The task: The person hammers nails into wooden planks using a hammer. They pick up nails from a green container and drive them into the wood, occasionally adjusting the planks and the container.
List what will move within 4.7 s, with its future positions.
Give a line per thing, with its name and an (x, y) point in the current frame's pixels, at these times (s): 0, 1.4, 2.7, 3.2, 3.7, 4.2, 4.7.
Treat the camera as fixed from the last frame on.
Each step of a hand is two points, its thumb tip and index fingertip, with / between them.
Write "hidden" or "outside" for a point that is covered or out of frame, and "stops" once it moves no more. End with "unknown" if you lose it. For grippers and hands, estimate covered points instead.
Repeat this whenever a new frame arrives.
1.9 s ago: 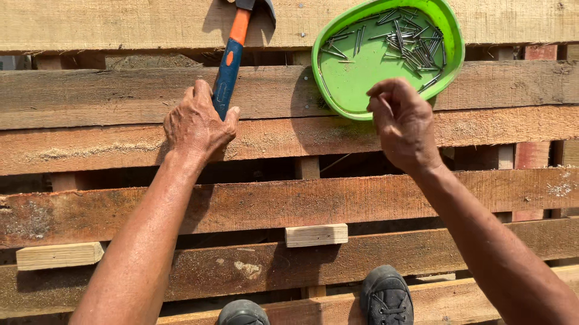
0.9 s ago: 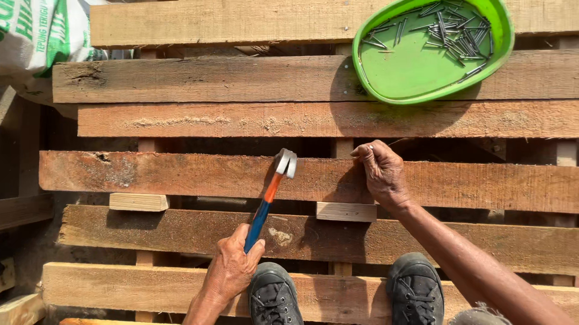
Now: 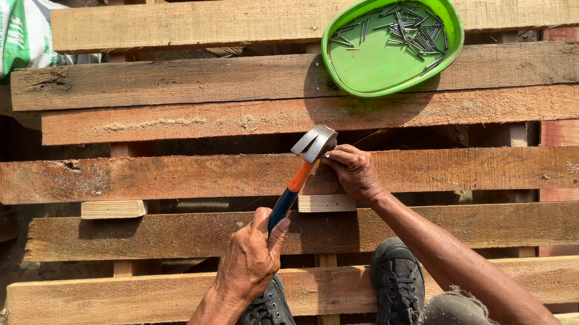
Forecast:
claw hammer with orange and blue handle: (295, 186) (302, 185) (293, 192) (295, 207) (303, 192) (295, 192) (289, 193)
left hand: (285, 223)/(276, 224) (291, 219)/(273, 225) (287, 223)/(280, 221) (288, 226)/(280, 224) (296, 219)/(284, 220) (288, 219)/(271, 220) (284, 220)/(265, 220)
right hand: (323, 160)/(324, 159) (349, 147)/(357, 159) (348, 148)/(357, 159) (348, 150)/(356, 162) (348, 149)/(358, 160) (373, 129)/(375, 131) (413, 65)/(410, 67)

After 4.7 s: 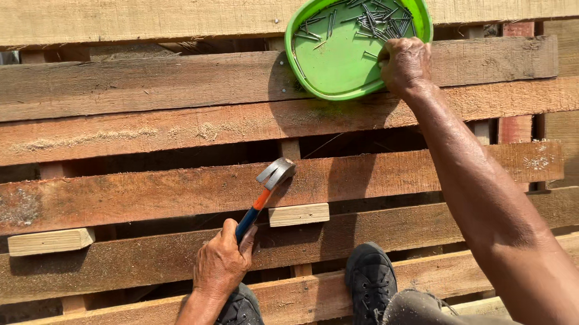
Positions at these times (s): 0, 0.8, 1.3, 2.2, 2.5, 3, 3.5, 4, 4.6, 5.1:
claw hammer with orange and blue handle: (259, 204) (246, 226) (238, 222) (269, 272) (259, 257) (270, 254) (199, 278) (248, 282) (274, 244) (268, 217)
steel nail: hidden (321, 167) (307, 194) (304, 199) stops
left hand: (255, 234)/(235, 236) (242, 252)/(226, 252) (237, 244)/(222, 246) (263, 281)/(251, 273) (253, 273)/(239, 264) (253, 269)/(239, 254) (225, 278)/(211, 259) (241, 267)/(249, 263) (264, 254)/(243, 252) (255, 234)/(236, 231)
right hand: (384, 59)/(380, 61) (316, 169)/(318, 166) (303, 193)/(307, 192) (301, 194)/(308, 202) (321, 181)/(318, 177) (333, 154)/(344, 161) (333, 152)/(343, 160) (335, 154)/(344, 162) (337, 150)/(345, 159) (334, 156)/(343, 158)

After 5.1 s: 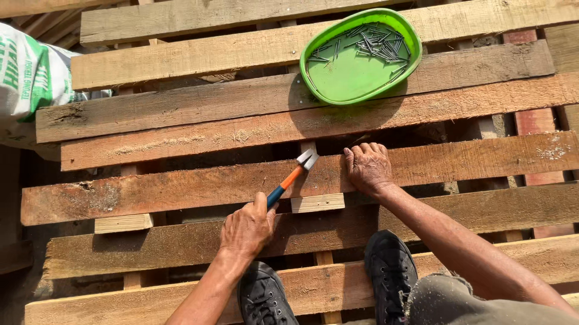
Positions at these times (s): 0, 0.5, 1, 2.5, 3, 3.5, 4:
claw hammer with orange and blue handle: (285, 184) (204, 225) (211, 227) stops
small pale wooden spacer block: (123, 223) (123, 223) (112, 214) (343, 135) (336, 56) stops
small pale wooden spacer block: (318, 203) (315, 200) (316, 202) (356, 126) (370, 39) stops
left hand: (276, 212)/(261, 210) (208, 248)/(188, 254) (153, 204)/(90, 208) (343, 128)/(330, 142) (329, 70)/(311, 73) (257, 143)/(261, 112) (198, 138)/(170, 148)
right hand: (344, 151)/(354, 155) (318, 208)/(327, 177) (317, 210)/(317, 189) (358, 105)/(342, 107) (389, 41)/(389, 37) (387, 77)/(391, 83) (431, 126)/(430, 133)

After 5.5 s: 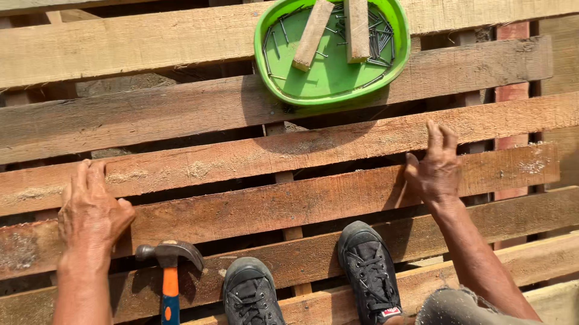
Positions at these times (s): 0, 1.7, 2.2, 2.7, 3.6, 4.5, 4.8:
left hand: (110, 208)/(103, 165) outside (62, 248)/(85, 289) (153, 252)/(205, 265) (131, 201)/(113, 151) (142, 181)/(149, 142) (160, 175)/(163, 143)

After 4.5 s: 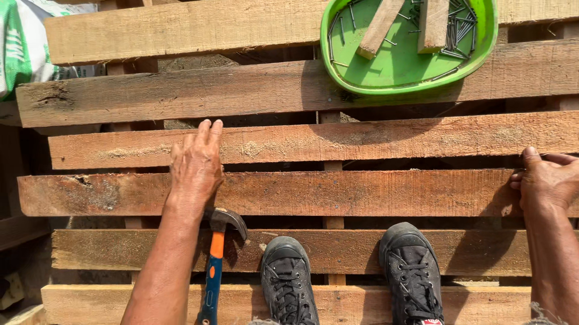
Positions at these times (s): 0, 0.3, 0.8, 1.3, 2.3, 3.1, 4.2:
left hand: (205, 155)/(215, 120) (220, 151)/(227, 122) (223, 152)/(225, 123) (225, 153)/(224, 123) (229, 150)/(230, 123) (230, 149)/(229, 125) (347, 171)/(334, 140)
right hand: (530, 145)/(547, 155) (533, 144)/(544, 152) (532, 146)/(534, 163) (530, 145)/(531, 161) (533, 146)/(556, 161) (523, 150)/(548, 163) (415, 141)/(426, 124)

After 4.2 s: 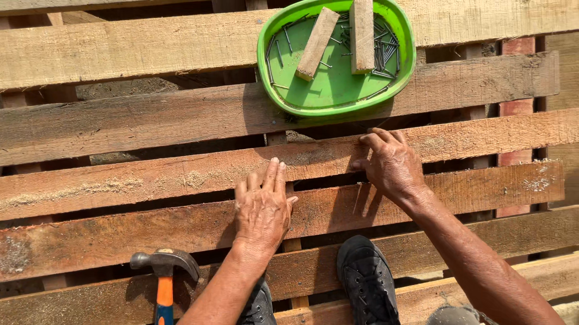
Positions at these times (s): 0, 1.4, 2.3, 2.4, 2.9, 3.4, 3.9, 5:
claw hammer with orange and blue handle: (165, 301) (165, 301) (162, 300) (163, 303) (249, 215) (253, 203) (243, 223) (254, 202)
steel nail: hidden (329, 156) (284, 146) (285, 148) hidden hidden hidden hidden
left hand: (297, 194)/(281, 164) (270, 201)/(280, 165) (177, 297)/(153, 304) (176, 301)/(157, 302) (257, 225)/(249, 207) (260, 218)/(249, 209) (254, 234)/(253, 219) (250, 233)/(237, 225)
right hand: (356, 158)/(364, 142) (330, 153)/(321, 142) (281, 152)/(281, 148) (281, 152)/(281, 148) (287, 154)/(291, 160) (288, 157)/(283, 153) (290, 158)/(291, 160) (306, 168)/(312, 148)

